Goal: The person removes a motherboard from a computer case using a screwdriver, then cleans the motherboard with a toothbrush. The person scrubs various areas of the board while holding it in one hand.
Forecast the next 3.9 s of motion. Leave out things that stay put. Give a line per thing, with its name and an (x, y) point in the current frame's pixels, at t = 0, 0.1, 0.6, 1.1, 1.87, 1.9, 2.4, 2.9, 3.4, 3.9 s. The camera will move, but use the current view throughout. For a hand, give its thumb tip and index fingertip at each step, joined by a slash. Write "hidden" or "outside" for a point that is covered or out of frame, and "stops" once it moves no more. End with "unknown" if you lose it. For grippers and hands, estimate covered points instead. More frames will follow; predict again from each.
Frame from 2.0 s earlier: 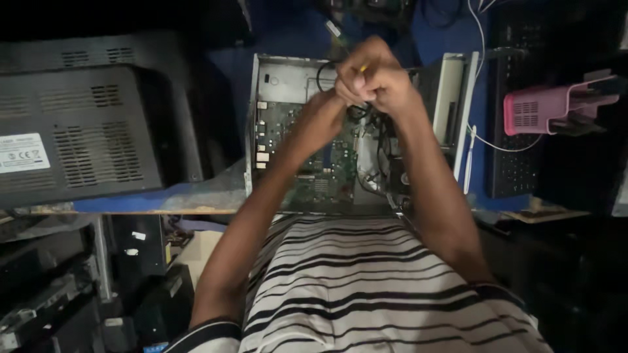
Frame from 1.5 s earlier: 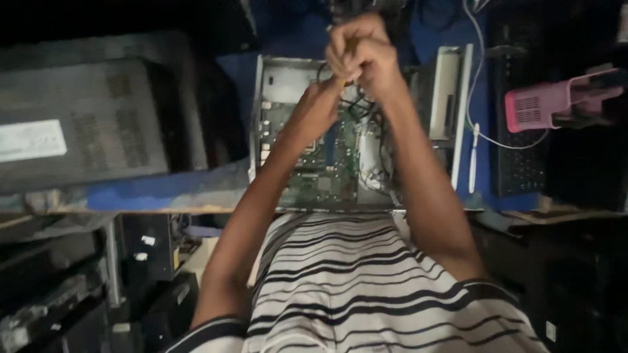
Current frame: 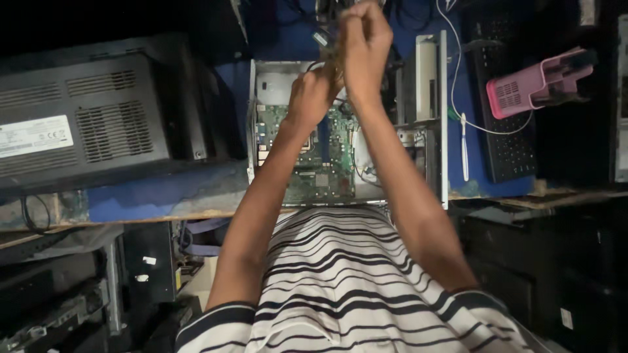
yellow screwdriver: (339, 67) (340, 67) (341, 64) (342, 63) (347, 70) (348, 70) (345, 58) (349, 53) (345, 84) (363, 90)
left hand: (340, 79)/(334, 68) (341, 83)/(334, 71) (334, 83)/(334, 79) (337, 82)/(338, 78) (331, 89)/(344, 68) (333, 88)/(344, 67) (338, 84)/(334, 69) (335, 87)/(337, 79) (327, 108)/(314, 104) (308, 112)/(315, 104)
right hand: (350, 18)/(340, 31) (346, 21)/(337, 37) (333, 38)/(334, 48) (343, 30)/(339, 30) (363, 25)/(361, 43) (365, 25)/(364, 43) (344, 23)/(333, 27) (349, 21)/(333, 33) (369, 16)/(360, 37) (387, 35)/(382, 57)

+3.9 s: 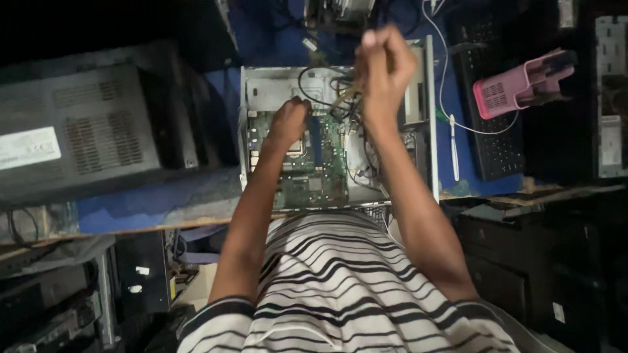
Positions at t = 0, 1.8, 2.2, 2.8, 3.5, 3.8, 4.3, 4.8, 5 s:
yellow screwdriver: (351, 90) (396, 164) (397, 163) (384, 159) (390, 158) (385, 162) (421, 192) (434, 202) (435, 203)
left hand: (301, 116)/(308, 108) outside outside (239, 180)/(236, 170) (243, 179)/(237, 171) (263, 184)/(258, 175) (314, 170)/(314, 166) stops
right hand: (372, 36)/(369, 58) (425, 138)/(423, 149) (429, 137)/(426, 150) (413, 126)/(410, 140) (427, 128)/(430, 142) (431, 140)/(434, 157) (497, 205)/(480, 210) (513, 212)/(502, 221) (514, 216)/(500, 214)

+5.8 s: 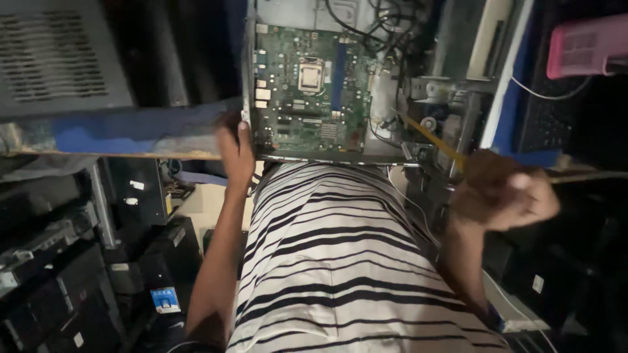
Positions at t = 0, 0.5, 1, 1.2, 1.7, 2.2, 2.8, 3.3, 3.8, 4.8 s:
yellow screwdriver: (446, 149) (418, 141) (358, 55) (322, 8) (312, 12) (350, 112) (387, 147) (437, 165) (454, 166) (551, 159)
open metal computer case: (373, 76) (374, 76) (383, 68) (380, 66) (379, 62) (381, 72) (374, 76) (373, 78) (372, 72) (373, 71)
left hand: (242, 122)/(238, 116) (246, 120)/(251, 121) (255, 124)/(252, 113) (256, 128)/(250, 117) (252, 123)/(248, 116) (249, 114)/(251, 105) (247, 115)/(251, 111) (281, 123)/(281, 107) (271, 98)/(271, 87) (270, 97)/(277, 85)
right hand: (520, 188)/(495, 191) (479, 158)/(475, 151) (445, 84)/(435, 96) (412, 36)/(403, 59) (391, 42)/(388, 66) (437, 117)/(423, 131) (466, 161)/(457, 173) (518, 171)/(503, 185) (515, 174)/(505, 195) unknown

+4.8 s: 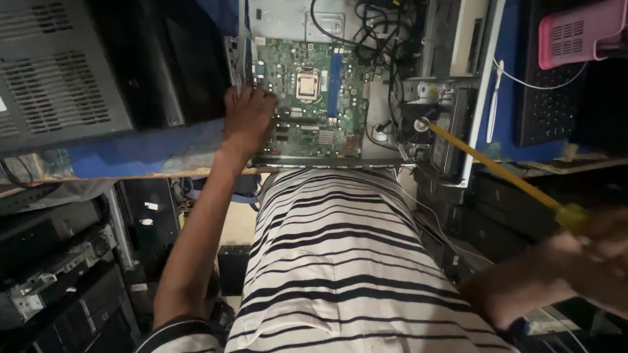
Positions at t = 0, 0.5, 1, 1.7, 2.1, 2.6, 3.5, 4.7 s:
yellow screwdriver: (542, 151) (590, 144) (471, 157) (430, 130) stops
open metal computer case: (361, 82) (355, 82) (354, 84) (335, 90) (334, 86) (358, 84) (360, 84) (363, 88)
left hand: (265, 116)/(272, 104) (267, 114)/(269, 99) (265, 118)/(266, 101) (251, 158)/(248, 152) (258, 157)/(242, 148) (256, 162)/(250, 148) (262, 162)/(255, 150) (264, 163)/(255, 146)

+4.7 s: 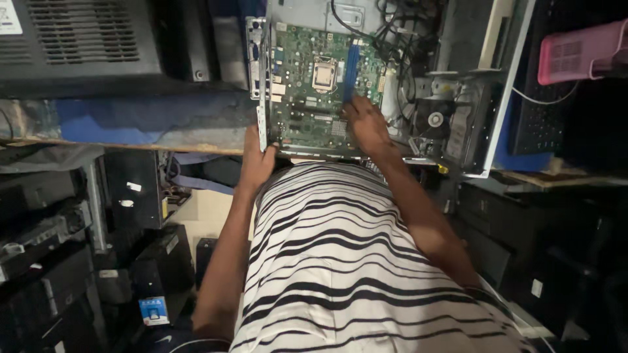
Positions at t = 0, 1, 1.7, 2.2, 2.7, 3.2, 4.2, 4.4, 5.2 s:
yellow screwdriver: (443, 169) hidden hidden hidden (598, 202) (436, 200) (430, 196) (429, 196) (398, 174)
left hand: (273, 143)/(267, 125) (276, 147)/(271, 125) (277, 148)/(269, 125) (272, 144)/(267, 126) (264, 140)/(234, 118) (385, 168)/(400, 154) (379, 171)/(388, 158) (377, 170)/(386, 157) (366, 159)/(374, 150)
right hand: (352, 120)/(346, 108) (388, 125)/(388, 121) (457, 164)/(458, 162) (464, 127)/(462, 125) (555, 209)/(555, 199) (462, 211)/(472, 206) (446, 206)/(457, 201) (446, 203)/(454, 200) (430, 194)/(430, 201)

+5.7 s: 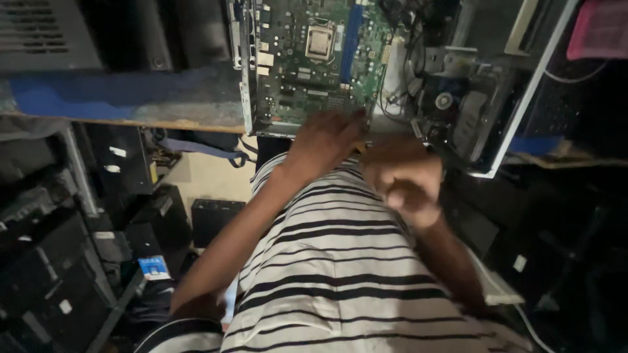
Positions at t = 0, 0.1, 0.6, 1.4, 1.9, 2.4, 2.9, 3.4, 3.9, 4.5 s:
yellow screwdriver: (363, 150) (389, 174) (378, 159) (373, 140) (376, 112) (368, 125) (371, 128) (377, 150) (424, 156) (490, 182)
left hand: (354, 146)/(360, 133) (347, 155)/(362, 139) (357, 153)/(363, 142) (348, 143)/(348, 141) (342, 138)/(362, 124) (355, 133)/(353, 105) (350, 138)/(350, 133) (365, 142)/(355, 125) (322, 126)/(340, 121) (330, 124)/(326, 125)
right hand: (391, 197)/(387, 200) (393, 192)/(394, 190) (375, 180)/(378, 174) (373, 147)/(384, 157) (379, 121)/(382, 137) (386, 98)/(371, 109) (405, 125)/(381, 124) (416, 144)/(388, 132) (516, 187)/(435, 168) outside/(547, 218)

